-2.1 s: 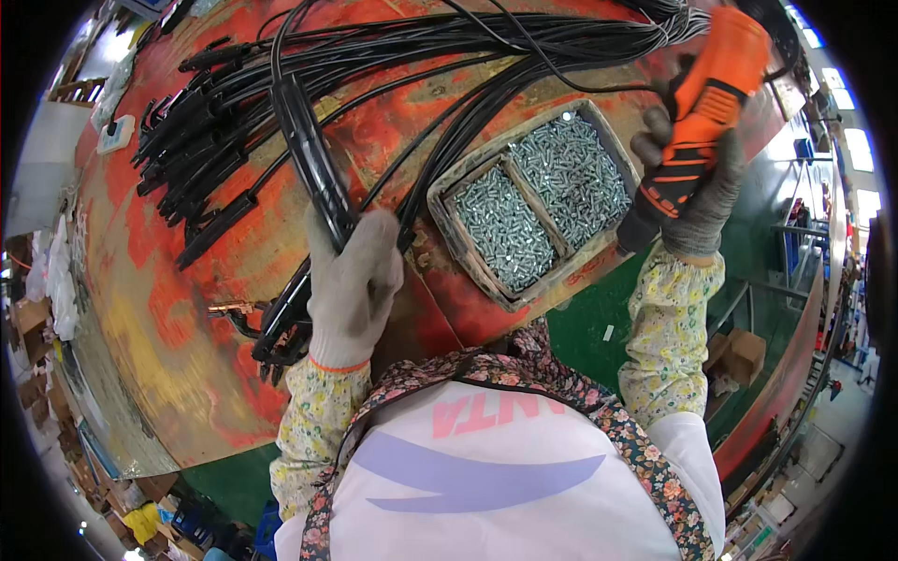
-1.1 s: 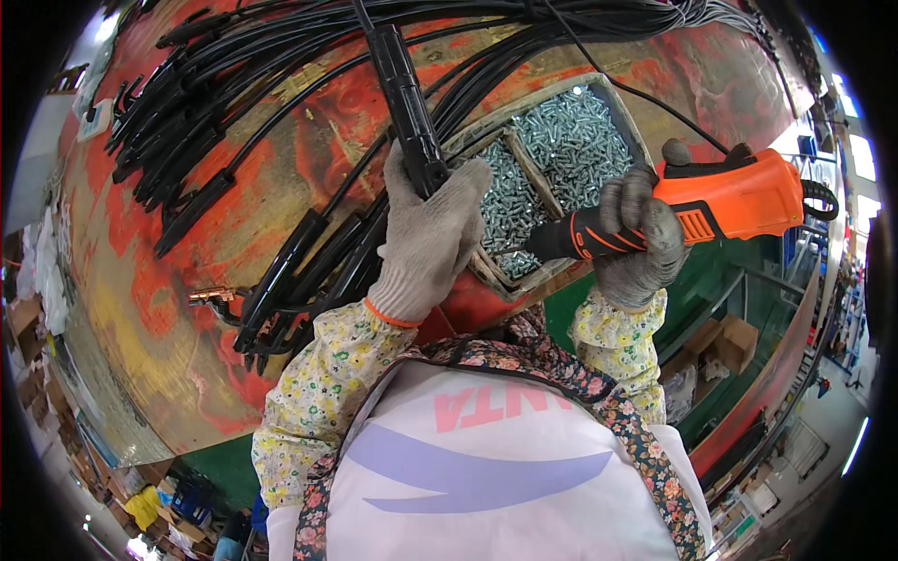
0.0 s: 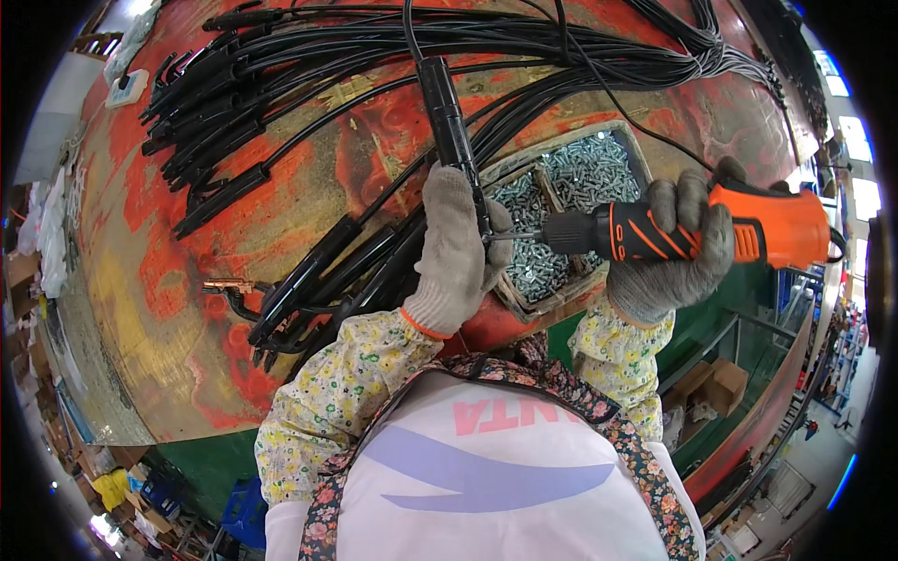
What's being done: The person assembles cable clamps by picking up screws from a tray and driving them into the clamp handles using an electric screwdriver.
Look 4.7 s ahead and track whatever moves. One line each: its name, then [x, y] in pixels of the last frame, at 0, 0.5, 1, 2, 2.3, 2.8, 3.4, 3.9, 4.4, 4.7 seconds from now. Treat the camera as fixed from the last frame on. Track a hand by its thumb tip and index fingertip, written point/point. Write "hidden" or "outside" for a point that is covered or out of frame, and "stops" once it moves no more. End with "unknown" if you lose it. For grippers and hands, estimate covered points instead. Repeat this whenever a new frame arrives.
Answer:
orange electric screwdriver: [695, 230] [703, 259] [770, 285] [726, 245] [741, 252] [730, 219] [705, 207] [691, 178] [681, 161] [783, 241]
black cable clamp: [453, 140] [456, 139] [461, 142] [462, 139] [455, 140] [454, 142] [457, 142] [465, 146] [459, 143] [209, 200]
small silver screw: hidden hidden hidden hidden [594, 211] [506, 196] [482, 198] [473, 185] hidden hidden
left hand: [433, 170]/[495, 215] [450, 168]/[478, 188] [442, 175]/[490, 215] [503, 202]/[470, 174] [509, 209]/[471, 181] [519, 213]/[464, 180] [522, 212]/[446, 178] [524, 212]/[462, 186] [519, 209]/[462, 175] [242, 248]/[206, 210]
right hand: [723, 219]/[713, 219] [686, 267]/[721, 153] [798, 289]/[831, 218] [719, 217]/[745, 201] [756, 238]/[770, 205] [775, 213]/[783, 155] [708, 191]/[715, 100] [680, 161]/[699, 62] [658, 125]/[673, 69] [836, 261]/[818, 209]

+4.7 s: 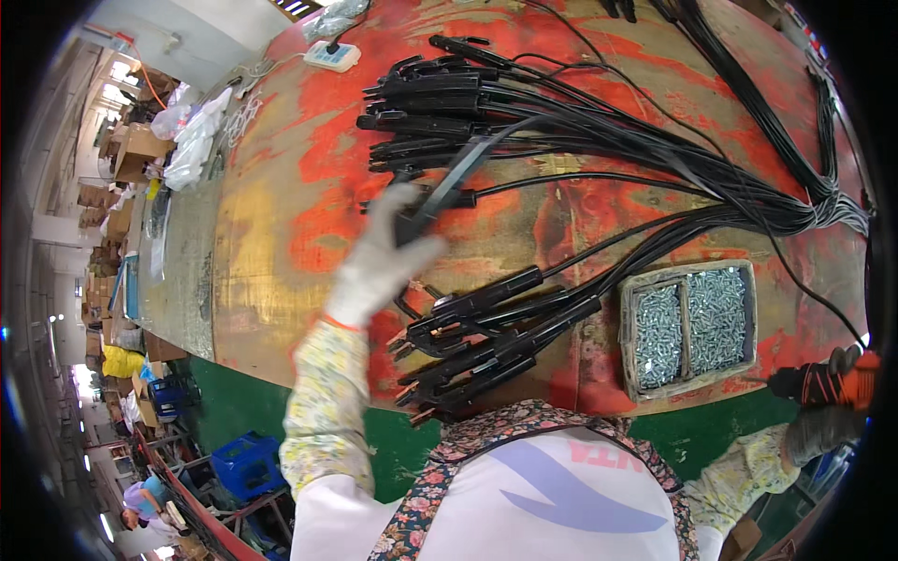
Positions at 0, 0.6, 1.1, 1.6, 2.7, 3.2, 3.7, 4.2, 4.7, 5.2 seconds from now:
orange electric screwdriver: [835, 383] [694, 271] [701, 285] [701, 285] [701, 285] [701, 285] [701, 285] [701, 285] [701, 285] [727, 276]
black cable clamp: [442, 194] [419, 166] stops
black cable clamp: [480, 300] [480, 300] [480, 300] [480, 300] [577, 242] [574, 288] [578, 277] [604, 266] [554, 217] [571, 208]
copper clamp jaw with black lever: hidden [416, 328] [413, 330] [412, 289] [512, 260] [537, 238] [544, 224] [569, 228] hidden hidden
left hand: [444, 245]/[418, 198] [435, 262]/[447, 246] [428, 351]/[439, 329] [436, 323]/[421, 314] [516, 275]/[511, 244] [539, 259]/[536, 211] [557, 237]/[541, 184] [566, 271]/[579, 248] [592, 289]/[577, 248] [572, 251]/[589, 259]

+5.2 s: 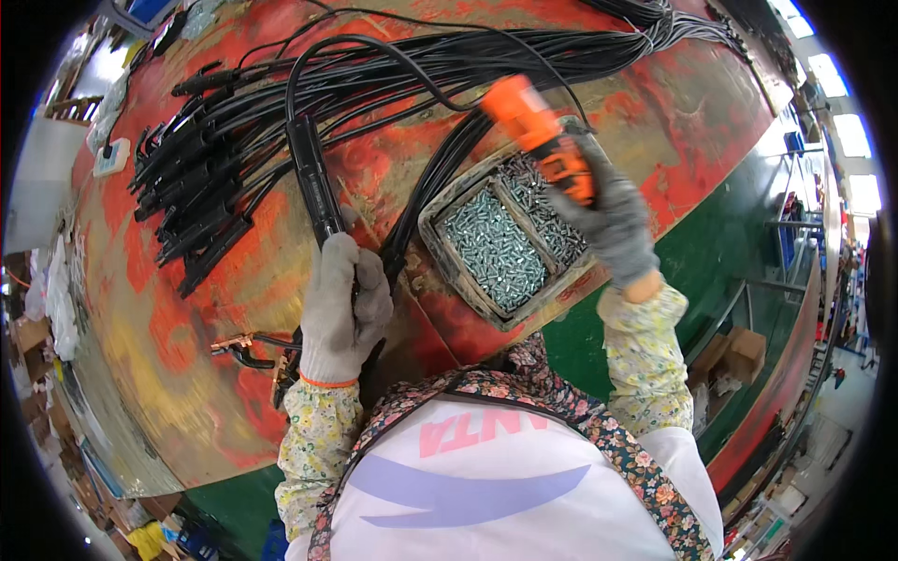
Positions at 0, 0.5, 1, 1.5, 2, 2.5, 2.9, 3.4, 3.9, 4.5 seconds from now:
orange electric screwdriver: [550, 147] [682, 210] [664, 234] [679, 230] [629, 206] [598, 258] [609, 231] [725, 216] [711, 209] [721, 213]
black cable clamp: [317, 189] [399, 167] [405, 166] [403, 163] [394, 175] [397, 170] [397, 167] [404, 167] stops
small silver screw: hidden hidden hidden [507, 262] [436, 256] [408, 268] hidden hidden hidden hidden
left hand: [332, 235]/[363, 227] [435, 202]/[437, 206] [467, 210]/[437, 203] [423, 196]/[449, 217] [366, 208]/[454, 238] [381, 206]/[460, 238] [388, 201]/[450, 230] [398, 205]/[455, 242] [455, 214]/[447, 217] [469, 218]/[435, 208]
right hand: [559, 191]/[577, 138] [745, 201]/[713, 143] [657, 223]/[699, 166] [716, 212]/[714, 156] [672, 180]/[663, 131] [619, 295]/[645, 129] [597, 216]/[591, 138] [746, 209]/[756, 124] [705, 188]/[729, 151] [737, 200]/[752, 167]

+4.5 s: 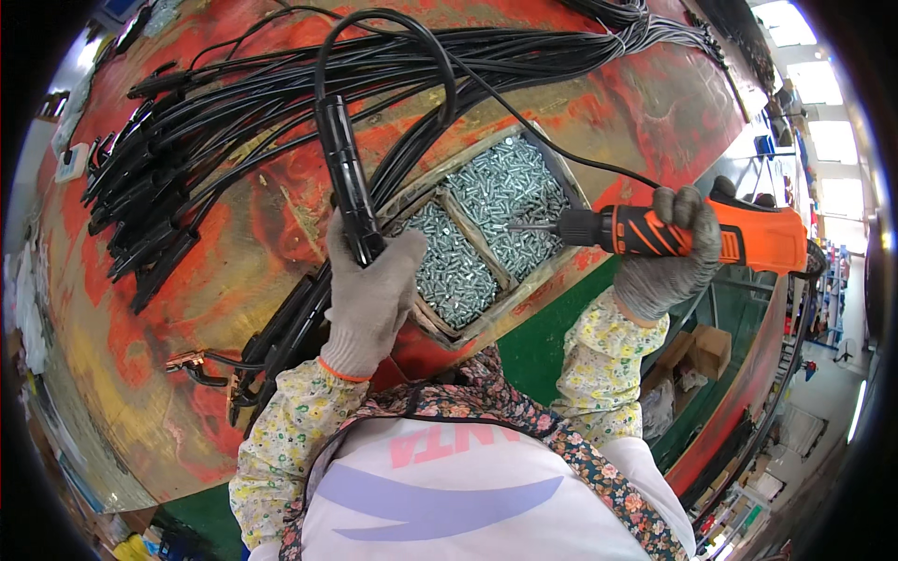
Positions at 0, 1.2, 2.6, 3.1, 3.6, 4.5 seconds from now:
orange electric screwdriver: [688, 233] [613, 227] [631, 212] [614, 211] [621, 225] [585, 208]
black cable clamp: [349, 180] [364, 175] [353, 182] [358, 179] [361, 180] [379, 180]
small silver screw: [508, 227] [356, 251] [363, 252] [362, 251] [359, 254] [350, 246]
left hand: [415, 234]/[382, 222] [429, 245]/[363, 210] [423, 243]/[379, 220] [425, 247]/[369, 217] [423, 248]/[367, 217] [422, 249]/[376, 214]
right hand: [706, 220]/[724, 184] [620, 224]/[663, 95] [681, 201]/[689, 102] [636, 201]/[653, 101] [625, 205]/[665, 109] [566, 198]/[597, 68]

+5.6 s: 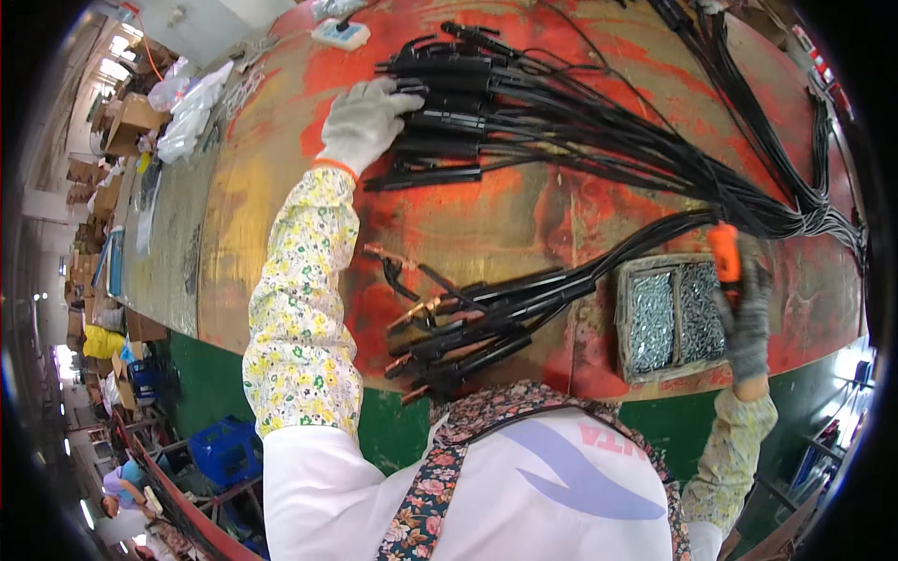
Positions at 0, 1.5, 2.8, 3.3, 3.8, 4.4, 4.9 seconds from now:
orange electric screwdriver: [730, 273] [691, 286] [691, 286] [691, 286] [689, 286] [704, 275] [793, 344]
black cable clamp: [438, 104] [440, 126] stops
black cable clamp: [502, 290] [523, 235] [574, 231] [604, 214] [512, 192] [524, 218] [608, 213]
copper clamp jaw with black lever: [393, 262] [468, 260] [552, 196] hidden hidden hidden hidden
left hand: [404, 124]/[415, 99] [473, 272]/[475, 234] [572, 212]/[571, 163] [590, 228]/[612, 196] [557, 241]/[552, 222] [568, 273]/[558, 270] [652, 277]/[636, 251]
right hand: [728, 289]/[748, 248] [543, 148]/[532, 144] [626, 142]/[598, 160] [651, 140]/[620, 137] [701, 335]/[714, 324] [698, 306]/[726, 271] [816, 343]/[817, 295]

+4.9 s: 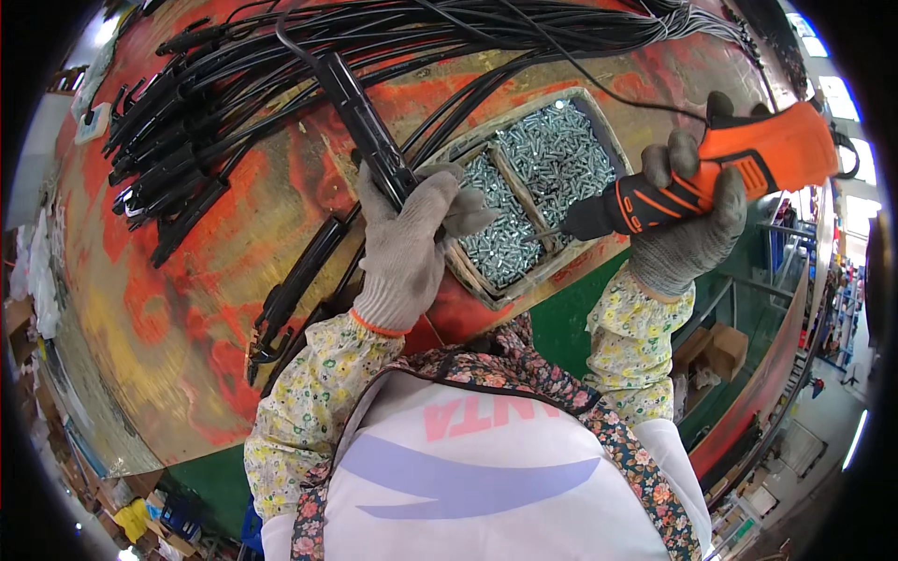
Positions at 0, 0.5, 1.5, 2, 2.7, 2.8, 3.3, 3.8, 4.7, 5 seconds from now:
orange electric screwdriver: [709, 180] [664, 229] [694, 217] [674, 189] [651, 190] [655, 194] [672, 209] [676, 210] [736, 241] [743, 249]
small silver screw: hidden hidden [512, 256] [498, 233] [434, 230] [431, 228] [422, 225] hidden hidden hidden
left hand: [444, 181]/[415, 159] [447, 184]/[418, 174] [429, 164]/[433, 176] [389, 166]/[447, 201] [367, 170]/[450, 205] [368, 172]/[448, 206] [396, 170]/[428, 182] [395, 172]/[408, 181] [441, 182]/[438, 189] [441, 184]/[437, 186]
right hand: [750, 176]/[719, 99] [656, 227]/[674, 155] [732, 202]/[716, 150] [699, 169]/[687, 133] [695, 181]/[680, 111] [699, 186]/[689, 107] [635, 154]/[686, 87] [592, 138]/[655, 48] [738, 214]/[758, 193] [752, 230]/[769, 211]

